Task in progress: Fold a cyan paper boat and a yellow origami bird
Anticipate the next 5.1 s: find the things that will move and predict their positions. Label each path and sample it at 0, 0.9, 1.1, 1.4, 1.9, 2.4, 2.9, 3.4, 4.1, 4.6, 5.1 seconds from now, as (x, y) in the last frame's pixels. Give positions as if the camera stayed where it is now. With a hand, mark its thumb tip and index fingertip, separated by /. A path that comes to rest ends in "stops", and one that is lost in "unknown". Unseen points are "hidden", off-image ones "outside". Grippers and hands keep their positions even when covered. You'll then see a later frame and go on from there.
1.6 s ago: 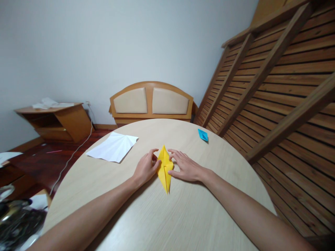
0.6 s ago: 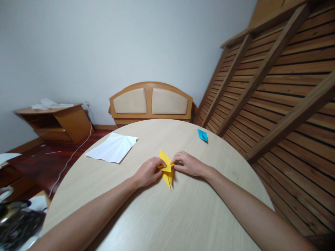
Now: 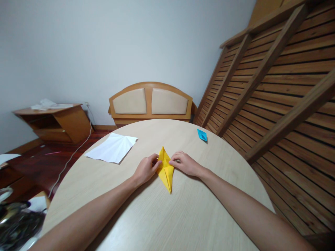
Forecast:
yellow origami paper: (166, 169) (165, 175) (165, 176) (166, 176) (166, 179) (170, 177) (170, 175) (169, 173) (165, 175) (165, 175) (167, 164)
left hand: (161, 161)/(162, 162) (160, 154)/(159, 159) (160, 154)/(160, 158) (161, 155)/(160, 158) (163, 157)/(162, 159) (165, 158)/(163, 160) (162, 157)/(161, 159) (158, 153)/(158, 161) (156, 152)/(156, 159) (153, 151)/(155, 151) (165, 169)/(168, 159)
right hand: (169, 162)/(171, 165) (166, 166)/(168, 168) (167, 167)/(169, 169) (167, 167)/(169, 170) (164, 166)/(167, 168) (164, 166)/(167, 166) (166, 166)/(168, 165) (169, 166)/(167, 164) (164, 181)/(162, 169) (165, 180)/(160, 170) (167, 173)/(162, 160)

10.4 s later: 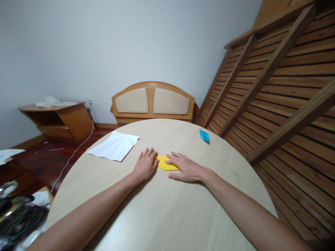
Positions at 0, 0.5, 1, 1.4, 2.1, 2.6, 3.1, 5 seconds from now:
left hand: (158, 160)/(157, 154) (150, 157)/(152, 151) (164, 165)/(165, 157) (159, 162)/(155, 154) (165, 168)/(168, 166) (165, 168)/(165, 168) (164, 165)/(166, 163) (165, 166)/(166, 166)
right hand: (169, 178)/(165, 163) (170, 178)/(165, 163) (170, 177)/(164, 162) (171, 170)/(165, 162) (172, 169)/(167, 166) (169, 167)/(171, 168) (172, 163)/(169, 163) unknown

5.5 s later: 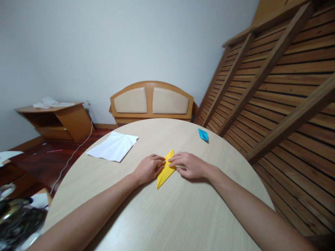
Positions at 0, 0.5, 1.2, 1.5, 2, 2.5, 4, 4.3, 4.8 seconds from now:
yellow origami paper: (167, 169) (165, 170) (167, 167) (168, 166) (170, 167) (170, 167) (169, 162) (172, 166) (173, 165)
left hand: (164, 166)/(168, 165) (165, 167)/(169, 168) (168, 175)/(167, 172) (168, 174)/(166, 174) (167, 173)/(168, 173) (166, 174)/(169, 174) (166, 172)/(171, 166) (165, 173)/(172, 168) (167, 177)/(173, 173)
right hand: (178, 169)/(168, 169) (176, 173)/(167, 171) (173, 172)/(169, 170) (172, 170)/(171, 171) (171, 165)/(171, 166) (173, 169)/(172, 170) (173, 168)/(168, 165) (174, 166)/(169, 164) (177, 165)/(169, 162)

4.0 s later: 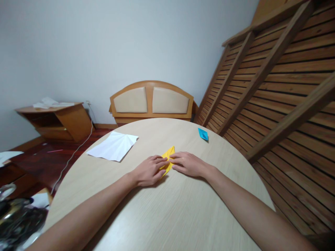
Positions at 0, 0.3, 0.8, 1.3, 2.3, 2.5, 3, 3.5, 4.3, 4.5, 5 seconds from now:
left hand: (165, 172)/(171, 165) (165, 173)/(172, 168) (166, 176)/(173, 173) (169, 180)/(175, 173) (167, 182)/(174, 172) (167, 181)/(175, 171) (166, 178)/(173, 170) (167, 174)/(172, 168) stops
right hand: (172, 167)/(168, 164) (173, 165)/(169, 164) (176, 165)/(169, 161) (178, 164)/(171, 163) (185, 163)/(173, 165) (185, 163)/(173, 166) (186, 161)/(176, 163) (175, 172)/(173, 168) (173, 172)/(171, 170) stops

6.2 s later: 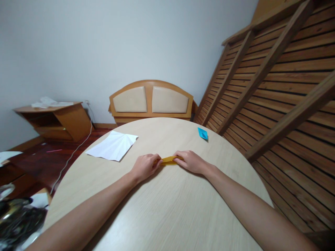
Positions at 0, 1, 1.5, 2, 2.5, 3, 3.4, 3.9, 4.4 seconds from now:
left hand: (161, 161)/(160, 162) (160, 158)/(158, 159) (159, 157)/(159, 159) (158, 158)/(158, 161) (157, 159)/(155, 161) (166, 170)/(168, 168) (166, 169)/(166, 167) stops
right hand: (175, 160)/(172, 160) (176, 164)/(169, 157) (173, 165)/(171, 159) (172, 165)/(171, 161) (172, 167)/(166, 166) (173, 164)/(169, 164) (172, 168)/(170, 166) stops

